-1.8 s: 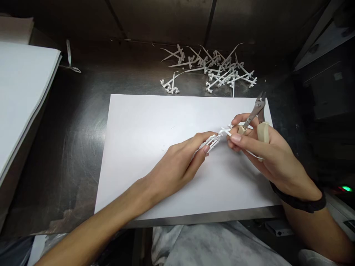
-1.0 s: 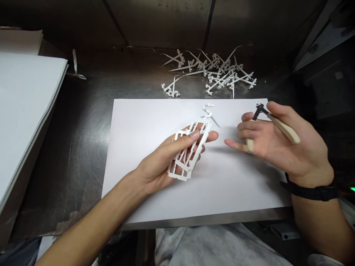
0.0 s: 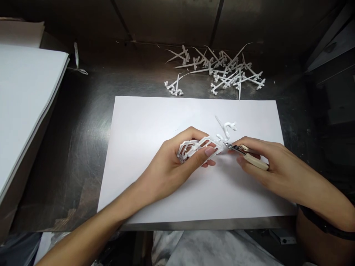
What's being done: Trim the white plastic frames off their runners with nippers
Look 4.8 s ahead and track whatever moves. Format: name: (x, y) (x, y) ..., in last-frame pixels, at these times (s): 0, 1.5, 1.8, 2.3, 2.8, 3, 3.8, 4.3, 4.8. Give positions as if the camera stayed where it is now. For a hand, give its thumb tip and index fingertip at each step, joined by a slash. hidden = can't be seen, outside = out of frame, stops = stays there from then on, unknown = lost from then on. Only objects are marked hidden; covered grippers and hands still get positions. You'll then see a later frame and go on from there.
nippers with cream handles: (244, 153) (237, 159) (236, 154) (260, 154) (282, 121) (271, 128) (280, 144) (292, 135) (319, 181)
white plastic frame: (206, 147) (206, 156) (200, 151) (215, 157) (232, 157) (223, 159) (218, 163) (228, 157) (245, 133)
white plastic frame: (187, 150) (189, 151) (183, 145) (190, 154) (190, 157) (193, 157) (196, 165) (194, 159) (183, 150)
white S-shaped plastic runner: (226, 131) (232, 140) (228, 101) stops
left hand: (217, 152)/(215, 150) (219, 157)/(215, 158) (213, 153)/(211, 152) (221, 163)/(220, 158) (200, 124)/(212, 134) (190, 119)/(216, 135) (202, 137)/(231, 152) (198, 131)/(225, 141) (194, 121)/(194, 130)
right hand: (238, 160)/(236, 162) (229, 165)/(237, 175) (227, 159)/(244, 171) (223, 164)/(226, 164) (239, 139)/(242, 147) (233, 141)/(237, 147) (231, 153)/(237, 155) (240, 143)/(245, 145) (262, 142)/(269, 145)

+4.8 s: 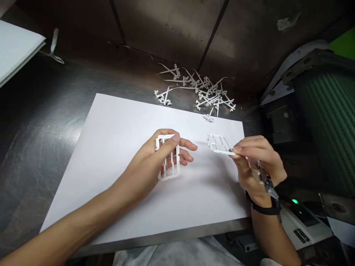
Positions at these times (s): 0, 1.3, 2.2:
nippers with cream handles: (265, 180) (238, 139) (244, 137)
white plastic frame: (221, 144) (211, 167) (265, 154)
white plastic frame: (168, 157) (176, 158) (165, 152)
left hand: (182, 130)/(180, 139) (189, 143)/(197, 139) (170, 139)/(178, 140)
right hand: (233, 152)/(237, 154) (217, 149)/(219, 154) (244, 139)/(241, 142)

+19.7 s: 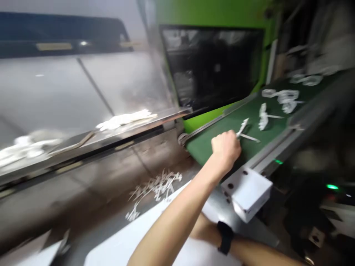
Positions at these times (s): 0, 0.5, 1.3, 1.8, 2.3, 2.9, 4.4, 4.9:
nippers with cream handles: (179, 217) (182, 210) (182, 214) (179, 218) (178, 222) (180, 226) (177, 222) (178, 224)
pair of white plastic frames on a runner: (240, 132) (142, 225) (137, 228) (137, 228) (136, 230) (138, 235) (140, 229) (141, 232)
left hand: (243, 140)/(238, 139) (139, 249)/(148, 247) (130, 235)/(148, 230) (130, 242)/(146, 230) (130, 242)/(146, 234) (130, 245)/(150, 238) (129, 240)/(148, 228) (125, 241)/(150, 234)

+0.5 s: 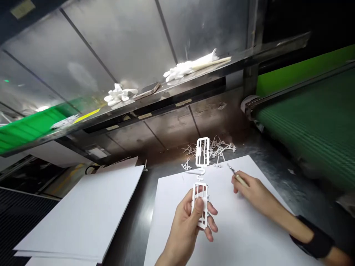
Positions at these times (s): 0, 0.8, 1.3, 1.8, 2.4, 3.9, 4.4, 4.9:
nippers with cream handles: (237, 176) (242, 181) (235, 183) (233, 185) (234, 189) (233, 185) (233, 187) (232, 188)
pair of white plastic frames on a runner: (201, 174) (191, 173) (191, 173) (191, 174) (193, 179) (194, 175) (195, 177) (200, 180)
left hand: (203, 193)/(207, 194) (188, 177)/(202, 179) (187, 181)/(201, 179) (187, 181)/(202, 181) (188, 183)/(206, 186) (187, 180)/(202, 178) (185, 179)/(204, 183) (201, 189)/(208, 189)
right hand: (232, 177)/(235, 186) (230, 184)/(231, 184) (227, 185)/(226, 185) (224, 185)/(225, 187) (225, 188)/(226, 189) (224, 185)/(225, 187) stops

